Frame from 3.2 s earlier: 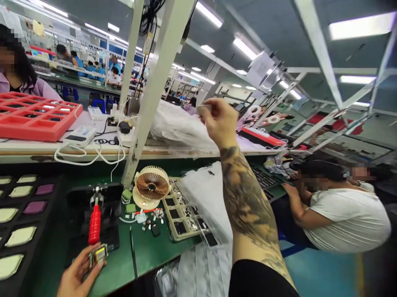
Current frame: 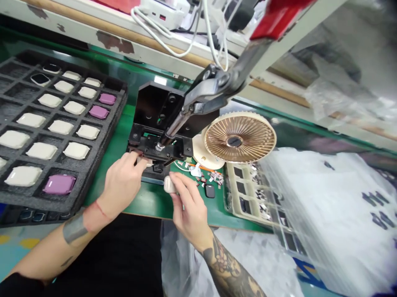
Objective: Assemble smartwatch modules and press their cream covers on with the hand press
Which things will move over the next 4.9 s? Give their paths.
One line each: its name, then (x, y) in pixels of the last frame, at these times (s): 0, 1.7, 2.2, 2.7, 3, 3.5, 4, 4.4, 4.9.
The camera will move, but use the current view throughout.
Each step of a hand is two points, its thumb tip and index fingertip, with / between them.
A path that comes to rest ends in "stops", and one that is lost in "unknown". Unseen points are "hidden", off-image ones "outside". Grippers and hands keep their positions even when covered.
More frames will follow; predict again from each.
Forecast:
red-handled press lever: (282, 17) hidden (172, 144) stops
black tweezers: (182, 196) (182, 196) (182, 188) (186, 196) (179, 202) (175, 204) (178, 204) (177, 203) (175, 200)
smartwatch module: (40, 78) hidden hidden (131, 205) (145, 183) (145, 185) (146, 186) (145, 186) (143, 183)
left hand: (144, 165)/(146, 160) outside/(14, 92) unknown

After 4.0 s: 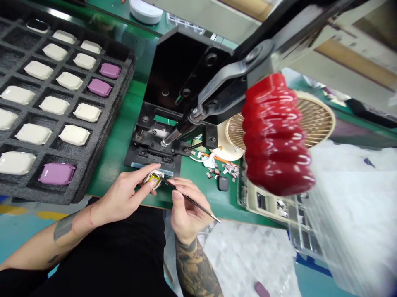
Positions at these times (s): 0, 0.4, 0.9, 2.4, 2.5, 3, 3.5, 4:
black tweezers: (191, 200) (190, 200) (188, 195) (198, 194) stops
smartwatch module: (154, 178) (154, 178) (151, 175) (173, 192) (171, 193) (169, 193) stops
left hand: (155, 183)/(164, 167) (154, 183)/(163, 167) (154, 179)/(156, 160) (165, 192)/(161, 180) (164, 191)/(159, 179) (164, 195)/(162, 184) (168, 198)/(165, 186) (169, 199)/(167, 190)
right hand: (174, 190)/(177, 188) (172, 189)/(175, 188) (176, 193)/(177, 188) (214, 189)/(206, 181) (256, 172)/(245, 164) (264, 155)/(275, 152) (285, 157)/(279, 152) (294, 159)/(280, 154)

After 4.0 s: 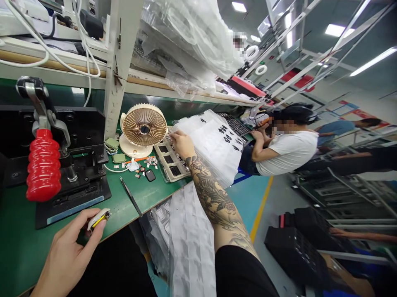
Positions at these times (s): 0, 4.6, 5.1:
smartwatch module: (99, 219) (95, 212) (93, 208)
cream watch cover: hidden (272, 33) (115, 191)
left hand: (104, 221)/(102, 215) (98, 213)/(94, 199) (96, 215)/(92, 195)
right hand: (173, 137)/(168, 138) (267, 33)/(256, 35) (119, 195)/(112, 195)

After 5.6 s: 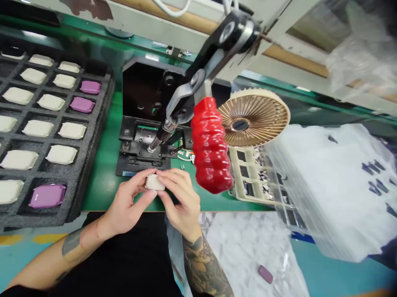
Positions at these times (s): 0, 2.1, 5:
smartwatch module: (155, 184) (150, 196) hidden
cream watch cover: (155, 181) (150, 193) hidden
smartwatch module: (13, 53) (13, 53) outside
left hand: (154, 191)/(158, 171) (154, 201)/(151, 187) outside/(11, 64)

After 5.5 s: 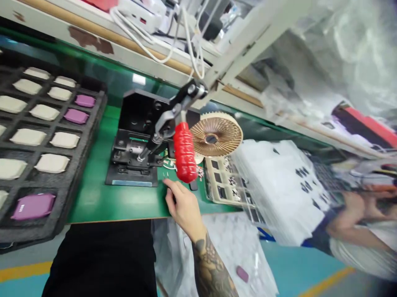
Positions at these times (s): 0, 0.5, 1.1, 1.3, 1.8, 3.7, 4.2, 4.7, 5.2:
black tweezers: (166, 176) (184, 203) (167, 204) (167, 197) (167, 194) (174, 198) stops
smartwatch module: hidden hidden (138, 190) (138, 191) (132, 184) hidden (145, 202) (139, 200) (135, 202)
right hand: (171, 191)/(164, 181) (172, 196)/(167, 185) (153, 196)/(151, 194) (155, 195)/(153, 192) (158, 191)/(157, 187) (251, 159)/(240, 156) (160, 194)/(160, 194) (147, 195)/(145, 196) (127, 211)/(131, 193)

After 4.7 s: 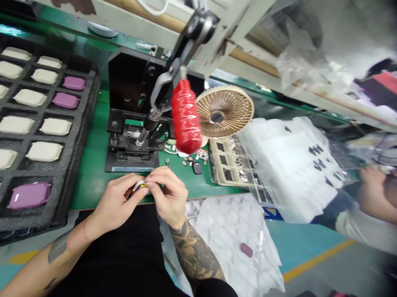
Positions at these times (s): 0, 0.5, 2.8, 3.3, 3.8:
smartwatch module: (140, 186) (131, 186) hidden hidden hidden
left hand: (147, 187)/(145, 192) (136, 185)/(136, 185) unknown
right hand: (148, 180)/(145, 181) (129, 197)/(132, 179) outside outside unknown

